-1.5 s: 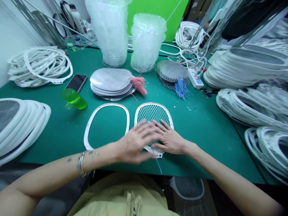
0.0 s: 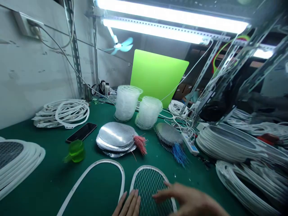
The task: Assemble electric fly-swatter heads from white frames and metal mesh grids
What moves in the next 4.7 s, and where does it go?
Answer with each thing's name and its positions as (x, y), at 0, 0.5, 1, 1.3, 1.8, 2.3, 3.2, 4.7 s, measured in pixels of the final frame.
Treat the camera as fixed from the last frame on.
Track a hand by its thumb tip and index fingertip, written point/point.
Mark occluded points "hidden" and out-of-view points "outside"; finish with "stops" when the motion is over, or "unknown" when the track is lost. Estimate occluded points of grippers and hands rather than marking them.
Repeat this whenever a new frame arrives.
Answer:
clear plastic ribbed spacer: hidden (148, 99) (154, 102) (160, 194) (154, 205) (154, 204) (152, 205) (154, 206)
right hand: (153, 194)/(150, 184) (152, 102)/(154, 101) (158, 110)/(156, 109) outside outside outside (157, 172)/(153, 171) outside

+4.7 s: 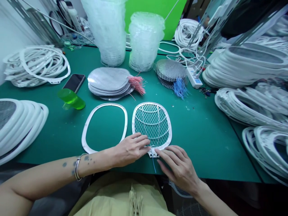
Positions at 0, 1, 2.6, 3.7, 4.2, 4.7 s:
white swatter frame with metal mesh: (152, 126) (152, 126) (192, 134) (193, 143) stops
white swatter frame: (105, 129) (105, 129) (109, 127) (127, 105) stops
clear plastic ribbed spacer: (152, 125) (151, 124) (191, 133) (193, 142) stops
left hand: (144, 150)/(151, 148) (148, 147)/(148, 147) (138, 129)/(141, 113) (168, 68)/(168, 76) (169, 74)/(168, 78) (169, 76)/(168, 80)
right hand: (160, 161)/(154, 151) (154, 148)/(159, 146) (193, 128)/(194, 121) (182, 75)/(184, 81) (182, 75)/(185, 79) (183, 74)/(184, 77)

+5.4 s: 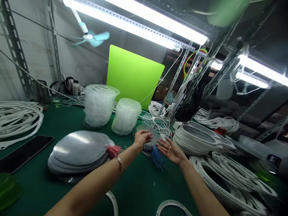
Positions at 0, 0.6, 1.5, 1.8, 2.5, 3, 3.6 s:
white swatter frame: (94, 208) outside outside stops
coarse metal mesh with blue wire: (154, 128) outside outside outside outside outside outside
left hand: (151, 132)/(150, 132) outside outside outside outside outside outside
right hand: (164, 138)/(160, 139) outside outside outside outside outside outside

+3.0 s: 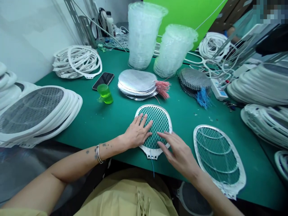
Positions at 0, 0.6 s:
left hand: (152, 133)/(152, 121) (150, 157)/(155, 149)
right hand: (159, 146)/(157, 134) (151, 147)/(146, 129)

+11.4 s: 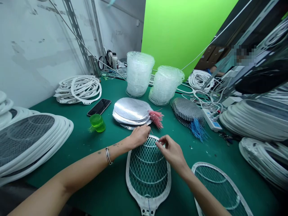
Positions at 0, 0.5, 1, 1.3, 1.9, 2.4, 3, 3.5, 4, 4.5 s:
white swatter frame: (148, 171) (148, 171) (148, 171) (148, 171) (148, 171) (148, 171) (148, 171) (152, 178) (155, 173) (155, 173)
coarse metal mesh with blue wire: (148, 168) (148, 168) (148, 168) (148, 168) (148, 168) (148, 168) (148, 168) (152, 175) (155, 172) (155, 172)
clear plastic ribbed spacer: (148, 167) (149, 168) (149, 163) (148, 162) (149, 162) (149, 162) (149, 161) (152, 173) (155, 172) (155, 172)
left hand: (147, 134)/(148, 136) (146, 135)/(149, 136) (143, 202)/(146, 197) (142, 207)/(147, 204) (137, 201)/(144, 202) (139, 206)/(144, 204) (133, 202)/(147, 206) (140, 177)/(143, 152) (140, 109)/(135, 103) (139, 111)/(135, 105)
right hand: (157, 143)/(159, 145) (150, 137)/(156, 137) (165, 212)/(162, 207) outside outside outside (152, 197)/(158, 198) (156, 208)/(169, 175) (162, 172)/(161, 158) (150, 111)/(152, 112)

